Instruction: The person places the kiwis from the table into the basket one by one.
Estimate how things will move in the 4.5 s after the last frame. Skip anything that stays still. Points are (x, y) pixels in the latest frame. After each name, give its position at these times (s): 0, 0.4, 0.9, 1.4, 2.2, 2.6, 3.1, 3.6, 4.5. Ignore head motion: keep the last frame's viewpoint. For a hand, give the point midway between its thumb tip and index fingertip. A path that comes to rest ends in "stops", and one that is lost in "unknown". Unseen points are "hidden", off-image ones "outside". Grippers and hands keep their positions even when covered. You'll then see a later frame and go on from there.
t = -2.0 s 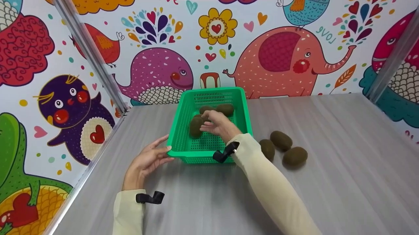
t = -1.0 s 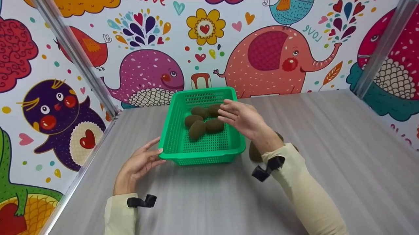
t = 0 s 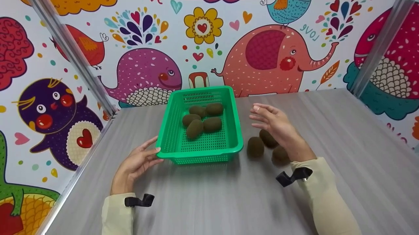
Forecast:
brown kiwi: (268, 138) (268, 138) (268, 138) (268, 138) (268, 137) (268, 137) (268, 136) (270, 130) (266, 124)
right hand: (253, 109) (260, 112) (266, 116) (267, 121) (265, 131) (266, 134) (267, 134) (269, 129) (267, 123)

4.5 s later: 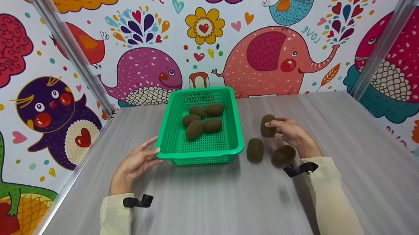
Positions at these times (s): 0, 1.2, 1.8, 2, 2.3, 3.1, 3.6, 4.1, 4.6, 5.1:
brown kiwi: (268, 126) (249, 118) (233, 115) (228, 113) (222, 108) (216, 107) (214, 111) (212, 111) stops
right hand: (267, 125) (250, 115) (235, 112) (230, 109) (225, 104) (217, 102) (216, 107) (215, 107) (221, 107) (225, 104)

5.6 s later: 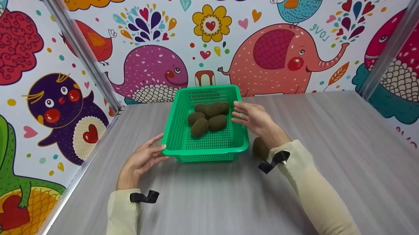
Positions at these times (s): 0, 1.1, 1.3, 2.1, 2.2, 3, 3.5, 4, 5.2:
brown kiwi: (260, 148) (260, 148) (260, 148) (260, 148) (260, 148) (260, 148) (258, 146) (261, 138) (259, 122)
right hand: (237, 105) (259, 120) (261, 123) (261, 134) (260, 135) (258, 144) (258, 144) (260, 138) (257, 122)

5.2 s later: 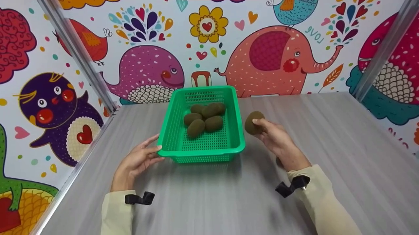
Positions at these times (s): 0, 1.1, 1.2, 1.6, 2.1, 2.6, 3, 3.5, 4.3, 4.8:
brown kiwi: (255, 123) (217, 117) (214, 117) (201, 115) (193, 118) (191, 126) (186, 136) (184, 143) stops
right hand: (253, 123) (217, 117) (214, 116) (200, 114) (192, 117) (191, 125) (192, 130) (195, 127) (198, 124) (211, 128)

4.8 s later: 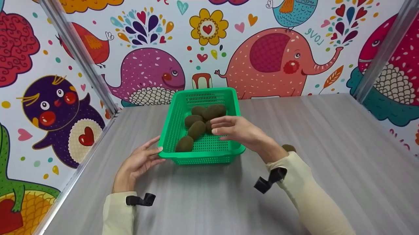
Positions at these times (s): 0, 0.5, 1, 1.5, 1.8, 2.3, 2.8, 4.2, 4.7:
right hand: (211, 130) (233, 132) (255, 131) (275, 133) (285, 134) (289, 138) (291, 144) (283, 152) (279, 147)

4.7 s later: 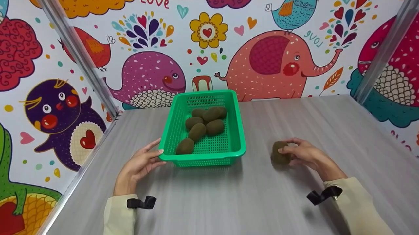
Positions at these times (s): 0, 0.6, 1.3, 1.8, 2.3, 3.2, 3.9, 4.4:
brown kiwi: (281, 153) (274, 148) (266, 139) (257, 136) (240, 129) (216, 131) (213, 133) (211, 135)
right hand: (280, 149) (274, 146) (267, 136) (257, 131) (240, 126) (214, 129) stops

